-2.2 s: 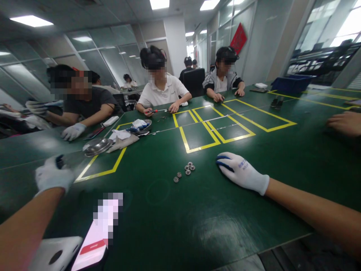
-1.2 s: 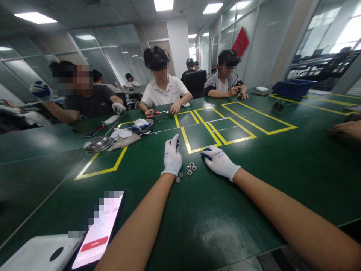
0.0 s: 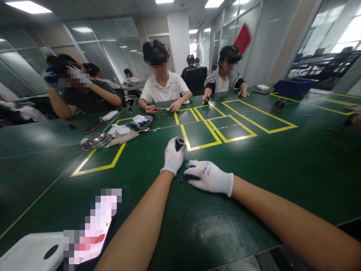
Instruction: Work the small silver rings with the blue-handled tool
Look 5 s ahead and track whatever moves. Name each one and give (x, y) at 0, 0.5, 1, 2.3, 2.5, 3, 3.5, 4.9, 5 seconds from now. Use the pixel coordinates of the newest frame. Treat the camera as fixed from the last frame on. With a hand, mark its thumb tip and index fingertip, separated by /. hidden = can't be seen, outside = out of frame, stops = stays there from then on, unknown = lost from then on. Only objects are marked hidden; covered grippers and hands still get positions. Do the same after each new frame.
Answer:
black cylindrical housing with silver rim: (179, 143) (180, 144) (180, 143) (191, 146) stops
left hand: (184, 146)/(181, 139) (185, 147)/(181, 140) (185, 147)/(182, 140) (194, 151)/(194, 142) stops
right hand: (189, 181)/(185, 177) (190, 175)/(185, 173) (190, 176)/(186, 175) (199, 151)/(195, 147) (198, 153)/(193, 147) (198, 156)/(192, 151) stops

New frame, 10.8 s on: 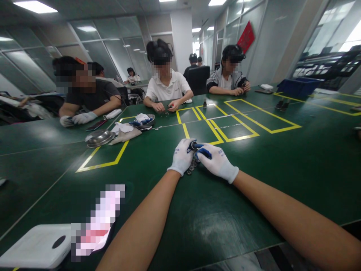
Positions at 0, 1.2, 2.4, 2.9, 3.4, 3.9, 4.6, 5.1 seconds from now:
right hand: (198, 154)/(194, 149) (197, 156)/(195, 158) (197, 156)/(194, 158) (197, 155)/(194, 155) (198, 155)/(195, 156) (197, 155)/(194, 157) (197, 156)/(192, 151) (197, 156)/(194, 157)

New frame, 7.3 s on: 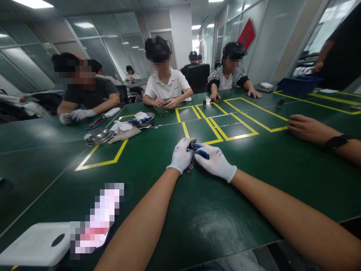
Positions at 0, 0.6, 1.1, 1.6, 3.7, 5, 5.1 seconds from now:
black cylindrical housing with silver rim: hidden hidden hidden (298, 120) (295, 121) (200, 140) (199, 140)
right hand: (196, 155)/(194, 155) (197, 155)/(193, 154) (197, 154)/(193, 152) (197, 154)/(194, 155) (274, 123)/(307, 116) (204, 144)/(205, 136) (202, 143)/(203, 135)

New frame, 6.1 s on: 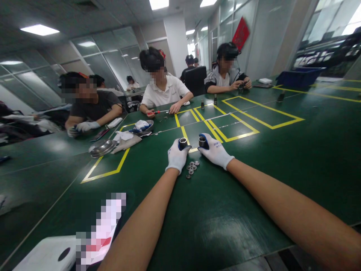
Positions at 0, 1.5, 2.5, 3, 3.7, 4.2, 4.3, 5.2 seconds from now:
black cylindrical housing with silver rim: (183, 144) (27, 192) hidden (35, 164) stops
black cylindrical housing with silver rim: (203, 142) (204, 142) (204, 143) (204, 142) (194, 147) (173, 143) (172, 144) (179, 146)
left hand: (190, 147)/(184, 141) (59, 189)/(41, 192) unknown
right hand: (199, 148)/(199, 134) (198, 148)/(201, 136) (199, 149)/(201, 136) (199, 149)/(200, 134) (194, 152)/(193, 135) (190, 161)/(188, 151) (187, 175)/(184, 161) (191, 157)/(190, 155)

